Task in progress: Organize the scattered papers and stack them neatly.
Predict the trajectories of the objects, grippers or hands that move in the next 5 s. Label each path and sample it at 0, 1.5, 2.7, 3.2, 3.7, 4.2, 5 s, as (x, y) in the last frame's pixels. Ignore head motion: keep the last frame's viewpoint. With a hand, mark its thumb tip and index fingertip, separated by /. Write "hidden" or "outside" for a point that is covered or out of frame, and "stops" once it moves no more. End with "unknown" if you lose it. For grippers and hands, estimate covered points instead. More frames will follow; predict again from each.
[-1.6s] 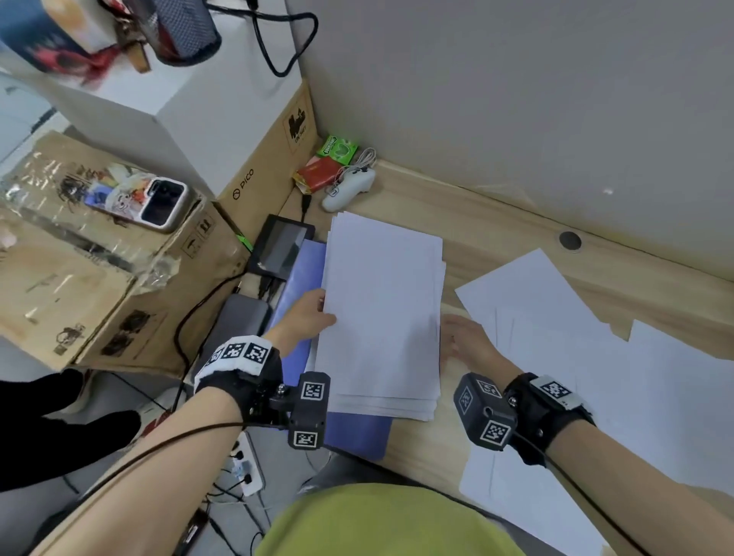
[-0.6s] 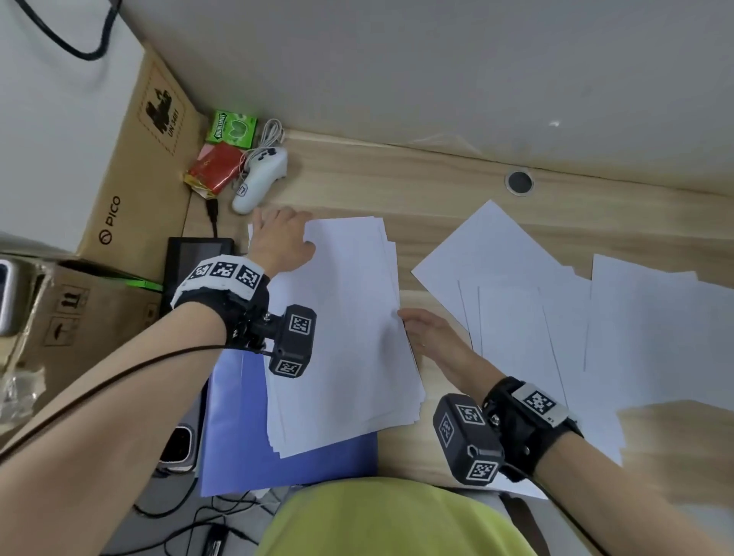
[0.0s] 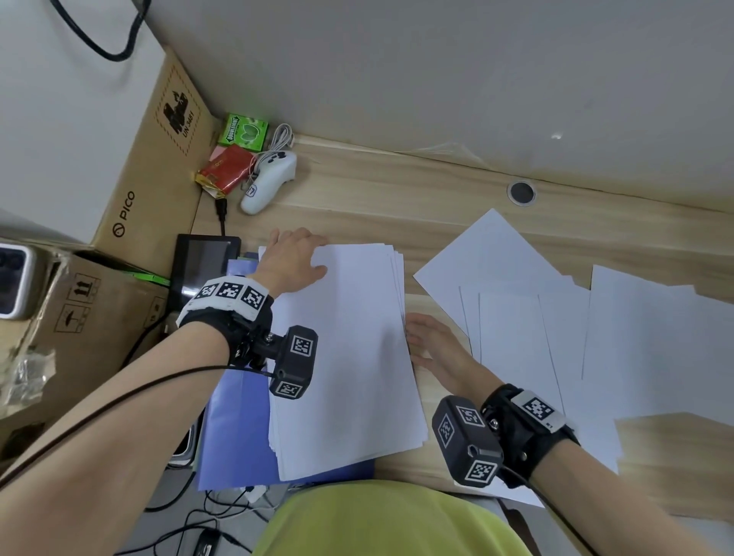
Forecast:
bunch of loose white sheets: (539, 350) (541, 384) (510, 272) (522, 367) (564, 368) (573, 380) (543, 381)
left hand: (325, 265)/(324, 239) (501, 359)/(489, 351) (461, 290)/(451, 272) (491, 348)/(475, 342) (524, 330)/(525, 328) (532, 346)/(476, 323) (528, 350)/(473, 329)
right hand: (405, 329)/(398, 320) (563, 394)/(549, 365) (623, 353)/(604, 345) (650, 352)/(638, 339) (646, 364)/(635, 351) (643, 361)/(621, 352) (622, 372)/(621, 367)

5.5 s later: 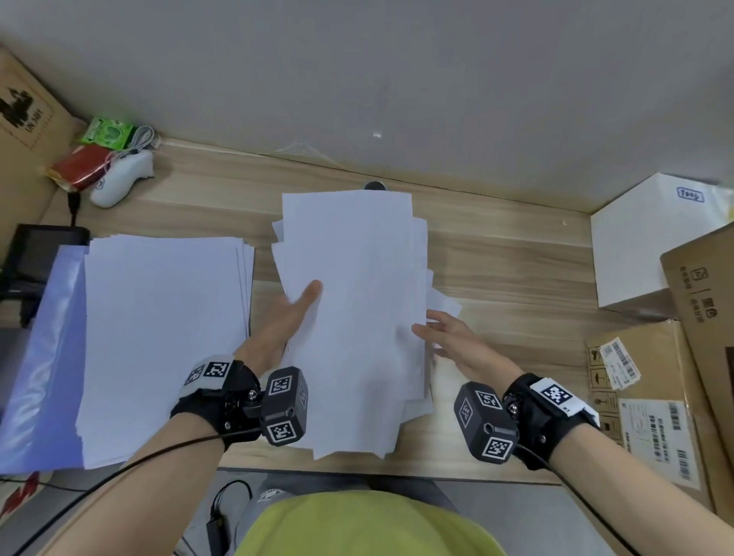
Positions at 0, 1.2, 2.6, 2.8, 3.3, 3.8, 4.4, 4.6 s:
bunch of loose white sheets: (353, 321) (295, 275) (312, 262) (317, 260) (326, 268) (319, 246) (300, 268) (257, 323)
left hand: (321, 279)/(316, 280) (251, 286)/(262, 259) (260, 262)/(258, 230) (263, 271)/(255, 233) (260, 267)/(259, 237) (253, 251)/(263, 224) (224, 255)/(241, 242) (181, 303)/(191, 282)
right hand: (413, 327)/(417, 315) (350, 310)/(347, 283) (376, 294)/(366, 260) (364, 289)/(371, 253) (376, 276)/(395, 247) (374, 261)/(376, 245) (352, 258)/(351, 245) (309, 313)/(314, 299)

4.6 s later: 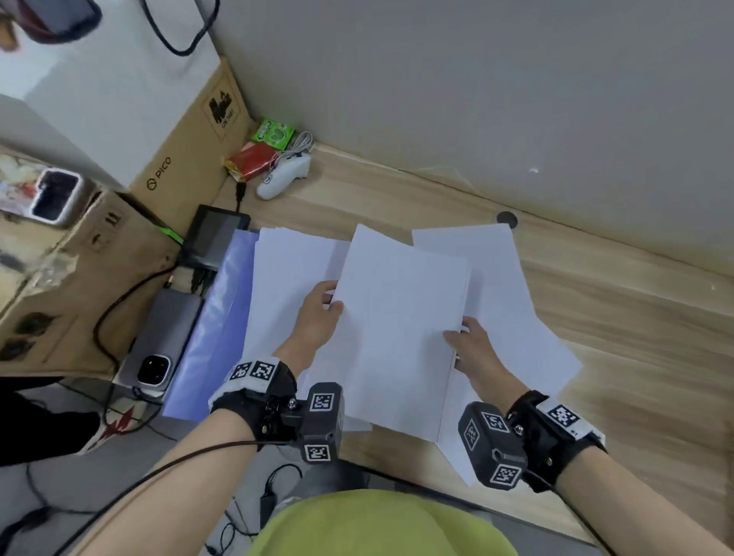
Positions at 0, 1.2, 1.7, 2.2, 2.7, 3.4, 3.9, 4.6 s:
pair of white paper sheets: (502, 310) (502, 310) (485, 344) (490, 362) (494, 379) (509, 394) (530, 386) (538, 321)
left hand: (335, 301)/(344, 283) (342, 293)/(352, 270) (464, 337)/(470, 305) (434, 355)/(469, 344) (437, 342)/(455, 322) (460, 354)/(459, 340) (490, 346)/(498, 334) (486, 291)/(496, 272)
right hand: (445, 333)/(447, 319) (481, 347)/(474, 334) (562, 432)/(566, 423) (565, 397)/(573, 388) (571, 378)/(579, 381) (562, 395)/(575, 393) (565, 391)/(566, 388) (599, 346)/(607, 318)

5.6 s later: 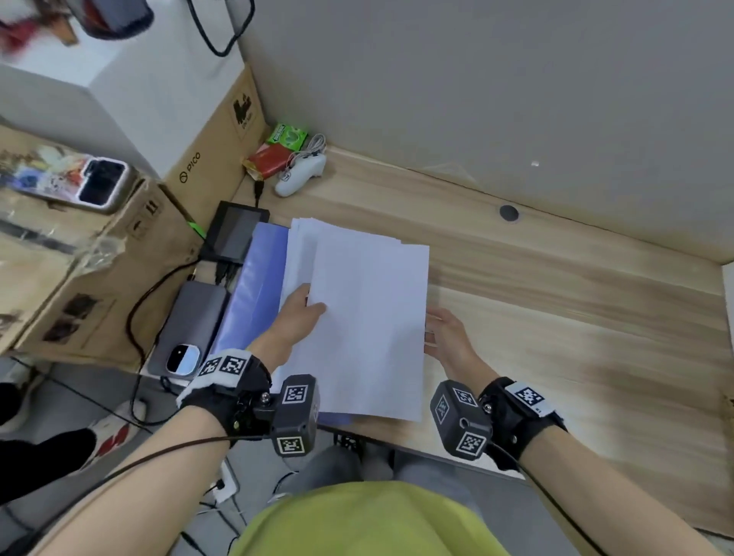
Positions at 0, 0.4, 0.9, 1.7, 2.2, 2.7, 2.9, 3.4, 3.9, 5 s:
thick stack of white paper: (298, 275) (344, 316) (350, 310) (351, 308) (392, 301) (465, 338) (539, 287) (557, 306) (562, 314) (559, 300)
left hand: (321, 304)/(326, 291) (300, 292)/(290, 267) (307, 261)/(292, 245) (320, 281)/(319, 267) (360, 280)/(363, 274) (427, 300)/(430, 288) (488, 254)/(490, 240) (484, 288)/(493, 262) (490, 293)/(514, 276) (501, 285)/(514, 261)
right hand: (421, 327)/(418, 312) (404, 326)/(396, 312) (405, 312)/(403, 305) (405, 314)/(401, 309) (424, 312)/(425, 313) (505, 350)/(489, 331) (579, 317)/(568, 291) (590, 332)/(603, 311) (605, 323)/(609, 302) (595, 312)/(595, 290)

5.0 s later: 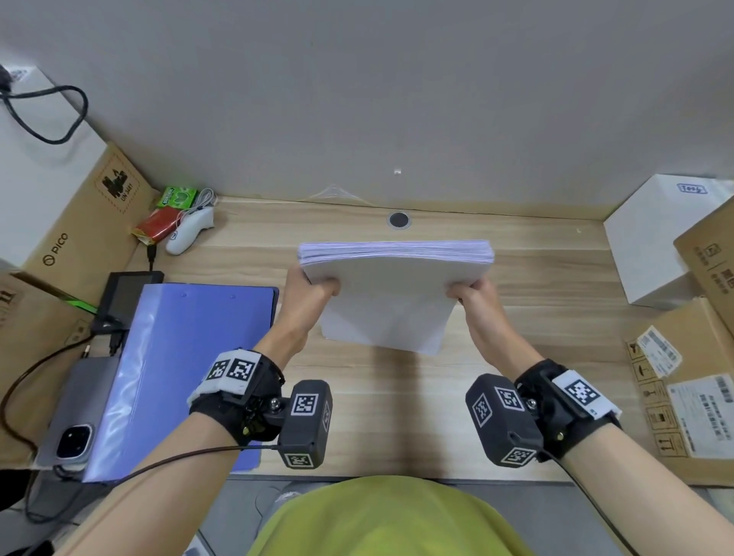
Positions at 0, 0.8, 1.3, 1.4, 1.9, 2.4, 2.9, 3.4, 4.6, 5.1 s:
thick stack of white paper: (392, 293) (389, 284) (388, 291) (388, 290) (387, 289) (384, 276) (379, 283) (381, 291) (400, 313) (385, 309)
left hand: (338, 292)/(346, 266) (329, 218)/(326, 228) (313, 221)/(328, 239) (313, 222)/(330, 240) (275, 232)/(332, 242) (319, 257)/(324, 263) (306, 271)/(323, 275) (316, 280)/(331, 283) (297, 293)/(314, 294) (332, 323)/(335, 312)
right hand: (449, 295)/(441, 275) (446, 278)/(441, 254) (446, 293)/(437, 276) (445, 291)/(437, 274) (442, 296)/(431, 278) (438, 285)/(436, 272) (444, 284)/(426, 270) (432, 302)/(424, 288) (440, 306)/(433, 308) (412, 328)/(409, 319)

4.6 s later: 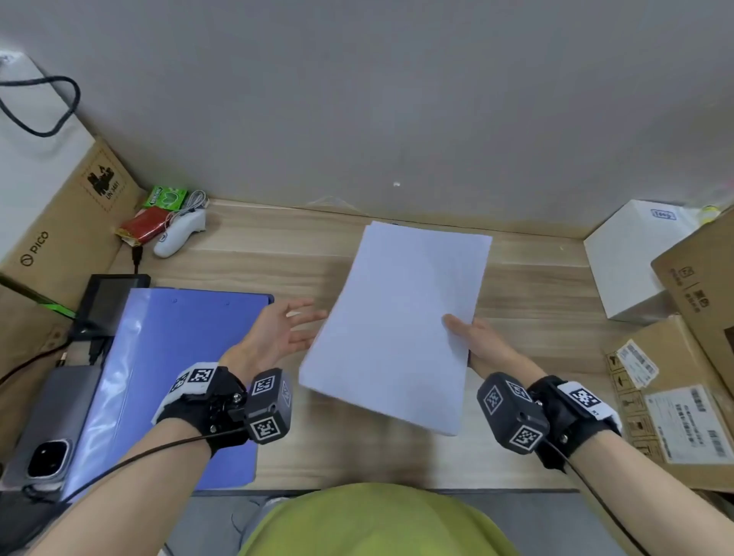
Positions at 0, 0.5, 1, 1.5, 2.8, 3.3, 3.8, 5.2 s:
thick stack of white paper: (401, 324) (389, 320) (356, 355) (390, 353) (401, 310) (396, 307) (401, 318) (447, 301)
left hand: (300, 303)/(316, 304) (336, 334)/(338, 322) (293, 364)/(309, 338) (330, 332)/(344, 315) (317, 303)/(335, 283) (312, 292)/(323, 293) (326, 317)/(336, 303) (413, 339)/(413, 330)
right hand: (442, 318)/(434, 319) (415, 339)/(411, 330) (458, 385)/(449, 387) (454, 358)/(449, 356) (468, 335)/(464, 320) (461, 330)/(465, 324) (472, 339)/(470, 330) (462, 342)/(442, 346)

